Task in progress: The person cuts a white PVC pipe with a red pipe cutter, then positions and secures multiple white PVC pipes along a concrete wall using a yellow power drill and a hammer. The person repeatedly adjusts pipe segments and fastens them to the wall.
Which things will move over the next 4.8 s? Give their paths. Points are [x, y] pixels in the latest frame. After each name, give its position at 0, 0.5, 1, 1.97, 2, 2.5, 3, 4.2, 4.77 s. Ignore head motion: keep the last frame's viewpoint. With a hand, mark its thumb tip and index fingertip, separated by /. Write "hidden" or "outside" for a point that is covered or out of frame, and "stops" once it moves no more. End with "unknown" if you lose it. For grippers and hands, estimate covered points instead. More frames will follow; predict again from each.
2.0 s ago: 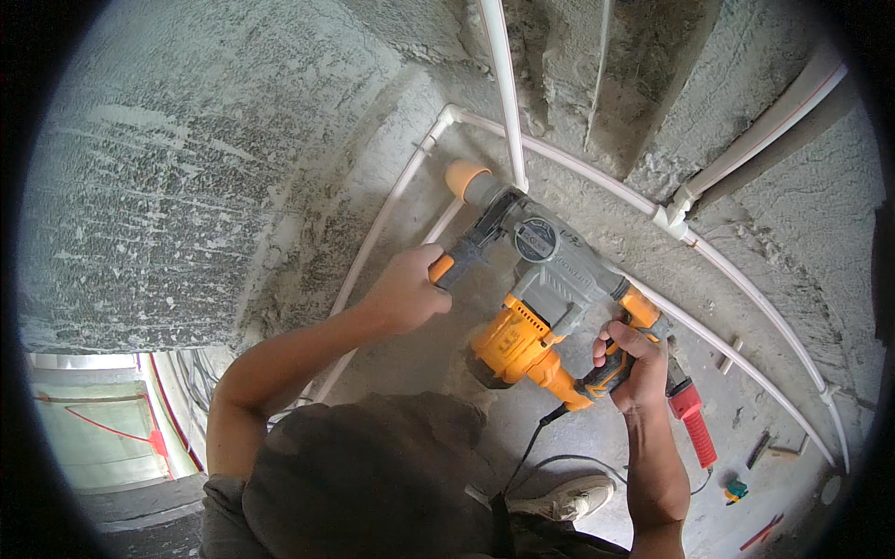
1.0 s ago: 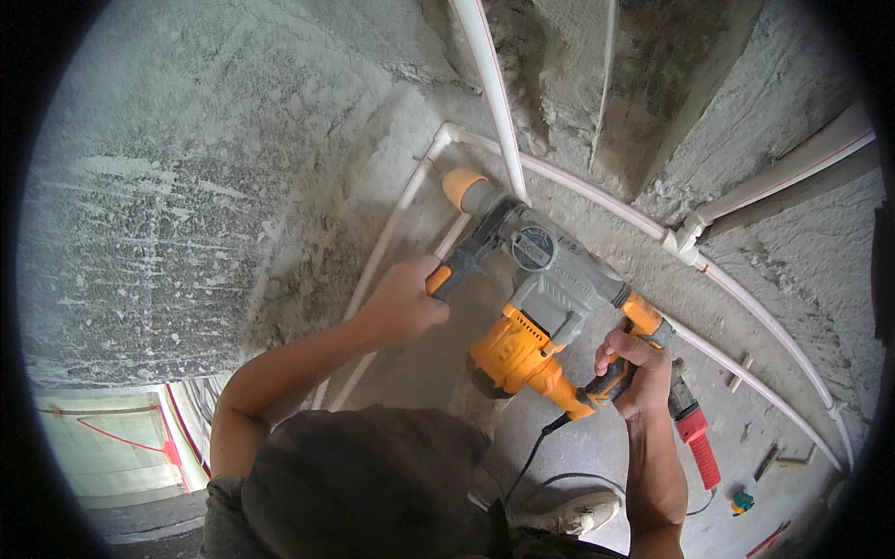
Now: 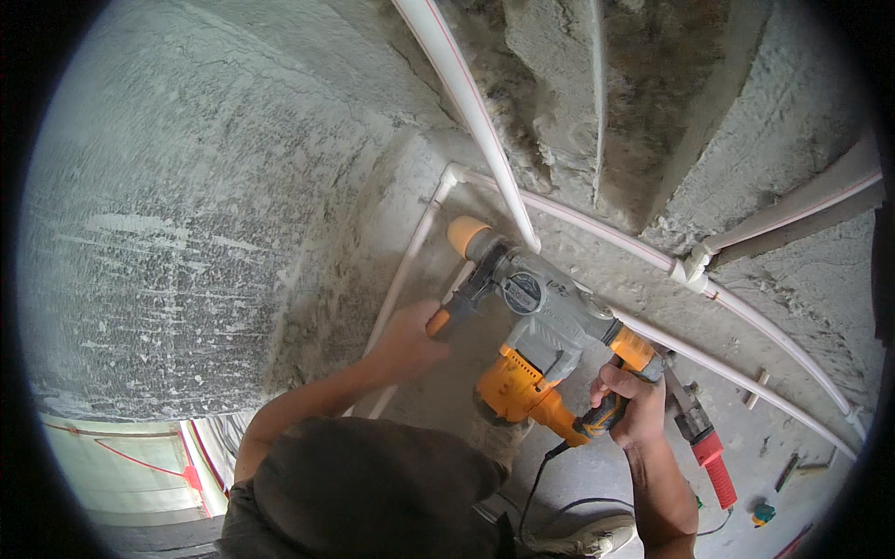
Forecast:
yellow and grey power drill: [543, 335] [548, 331] [547, 319] [533, 314] [534, 316] [544, 332] [585, 454] [567, 453] [567, 453]
left hand: [444, 347]/[431, 331] [444, 346]/[437, 327] [443, 339]/[433, 324] [432, 328]/[423, 311] [432, 328]/[423, 309] [429, 337]/[421, 316] [483, 452]/[479, 419] [498, 467]/[493, 430] [548, 440]/[555, 434]
right hand: [608, 373]/[611, 364] [612, 371]/[617, 359] [614, 356]/[618, 339] [597, 343]/[604, 333] [596, 343]/[603, 335] [602, 365]/[605, 353] [628, 502]/[626, 488] [652, 489]/[658, 479] [618, 524]/[622, 499]

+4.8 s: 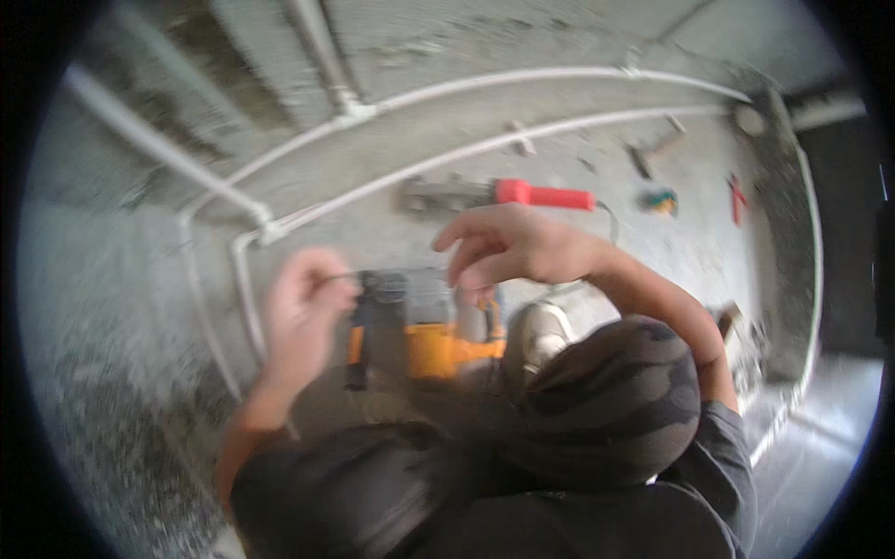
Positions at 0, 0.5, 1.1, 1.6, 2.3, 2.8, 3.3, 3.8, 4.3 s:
wooden-handled hammer: [657, 148] [657, 148] [660, 165] [820, 93] [288, 361] [251, 336] [239, 307] [230, 311] [215, 301]
small green wall plug: hidden hidden hidden hidden hidden [136, 238] [170, 231] [180, 240] [183, 238]
left hand: [339, 277]/[340, 269] [230, 255]/[235, 238] [682, 455]/[673, 403] outside/[616, 527] outside [141, 248]/[154, 232] [166, 238]/[168, 227] [170, 245]/[179, 238] [176, 241]/[179, 233]
right hand: [478, 279]/[465, 269] [658, 253]/[660, 246] [650, 163]/[653, 157] [787, 208]/[812, 107] [233, 263]/[237, 305] [260, 375]/[252, 364] [224, 353]/[224, 365] [216, 345]/[220, 344] [200, 325]/[203, 326]

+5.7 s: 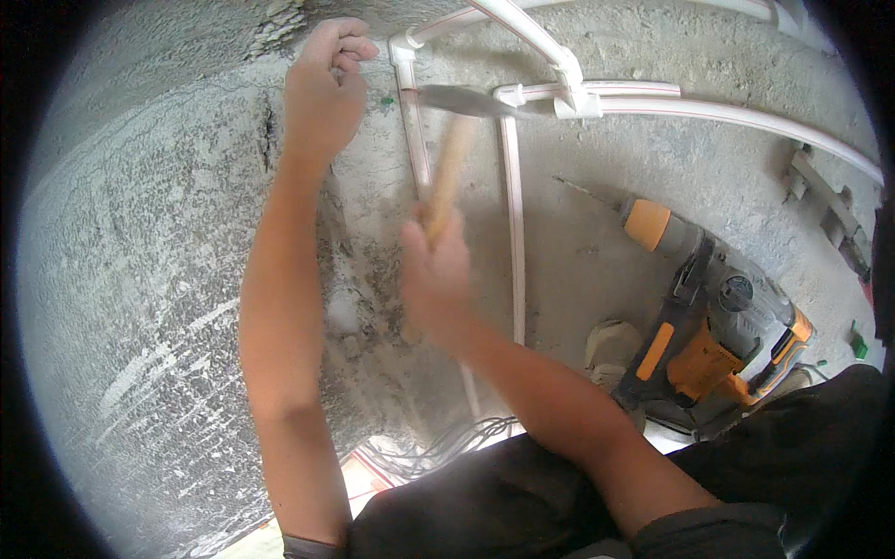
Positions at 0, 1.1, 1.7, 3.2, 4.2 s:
wooden-handled hammer: [442, 196] [408, 183] [456, 331] [831, 429] [831, 429]
left hand: [347, 66]/[360, 32] [352, 61]/[358, 28] [383, 115]/[390, 85] [730, 353]/[770, 312] [742, 409]/[769, 365]
right hand: [403, 217]/[412, 204] [386, 202]/[394, 199] [450, 418]/[474, 366] [824, 467]/[825, 461] [834, 445]/[834, 444]

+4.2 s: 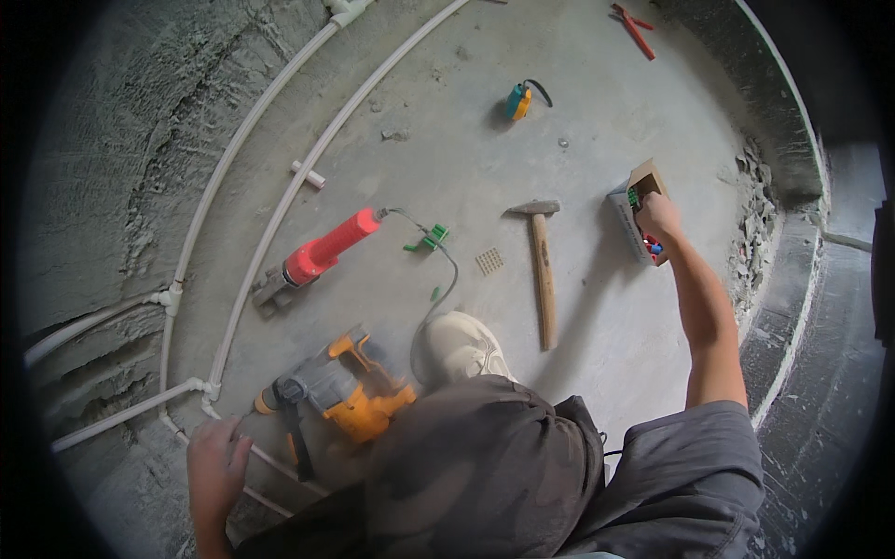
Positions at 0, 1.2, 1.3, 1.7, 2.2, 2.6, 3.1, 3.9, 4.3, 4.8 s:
wooden-handled hammer: [543, 268] [543, 268] [543, 268] [541, 251] [597, 182] [171, 402] [225, 477] [204, 459] [209, 462] [213, 465]
metal pipe hook nail: hidden hidden hidden [150, 451] [158, 475] [160, 467] [167, 445] stops
left hand: [245, 444]/[234, 424] [342, 413]/[339, 387] [345, 429]/[348, 414] [194, 384]/[192, 364] [175, 445]/[172, 440] [167, 448]/[165, 443] [168, 434]/[167, 434] [173, 433]/[169, 433] stops
right hand: [646, 214]/[648, 211] [348, 350]/[332, 345] [329, 374]/[313, 371] [515, 277]/[520, 254] [641, 197]/[649, 183] [204, 418]/[216, 403] [223, 486]/[229, 487] [206, 471]/[209, 455] [207, 472]/[211, 465] [212, 476]/[217, 470]

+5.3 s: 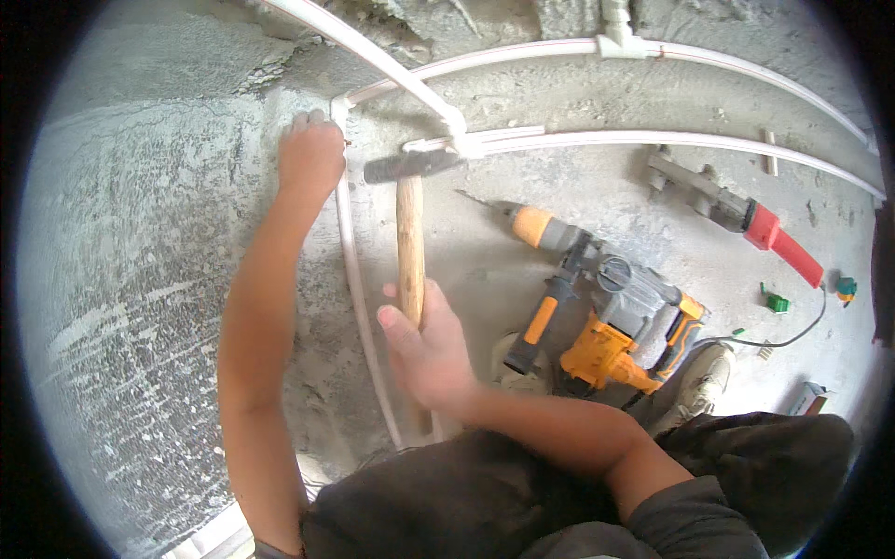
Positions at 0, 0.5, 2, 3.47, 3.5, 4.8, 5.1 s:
wooden-handled hammer: [411, 273] [599, 228] [510, 141] [494, 61] [500, 67] [381, 197] [383, 187]
L-shaped white PVC pipe: [425, 279] [423, 251] [357, 254] [364, 249] [364, 248] [348, 255] [352, 255]
left hand: [337, 142]/[333, 131] [440, 256]/[416, 217] [341, 220]/[314, 180] [346, 207]/[318, 160] [346, 209]/[318, 161] [346, 213]/[323, 163] [344, 216]/[324, 166]
right hand: [389, 303]/[398, 287] [577, 248]/[582, 199] [493, 174]/[504, 156] [472, 90]/[473, 86] [475, 98]/[476, 94] [366, 209]/[376, 200] [368, 204]/[374, 195]

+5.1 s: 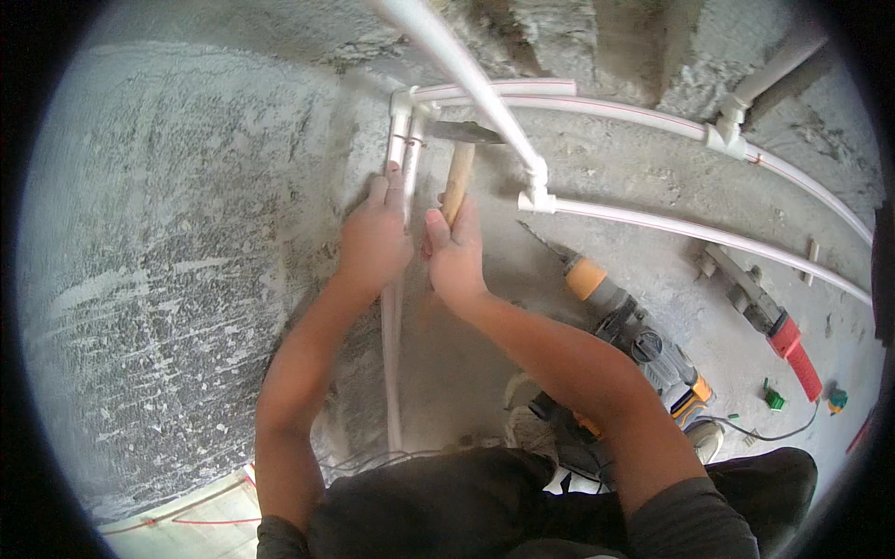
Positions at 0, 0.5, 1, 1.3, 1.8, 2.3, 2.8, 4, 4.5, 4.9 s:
wooden-handled hammer: [450, 207] [458, 203] [431, 210] [433, 214] [430, 207] [445, 251] [424, 325] stops
L-shaped white PVC pipe: [389, 252] [387, 249] [386, 252] [386, 251] [387, 250] [384, 280] [399, 346] [382, 349] stops
left hand: [399, 222]/[390, 165] [401, 225]/[391, 168] [404, 222]/[388, 171] [396, 229]/[387, 170] [402, 225]/[388, 171] [395, 251]/[385, 194] [454, 450]/[448, 444] [403, 477]/[385, 475] [400, 510]/[387, 505] [405, 490]/[395, 482]
right hand: [427, 216]/[434, 207] [435, 217]/[449, 205] [419, 220]/[434, 217] [419, 219]/[433, 218] [417, 218]/[431, 218] [436, 273]/[449, 250] [424, 324]/[425, 291] [376, 325]/[383, 325] [379, 321]/[385, 326] [383, 320]/[383, 315]

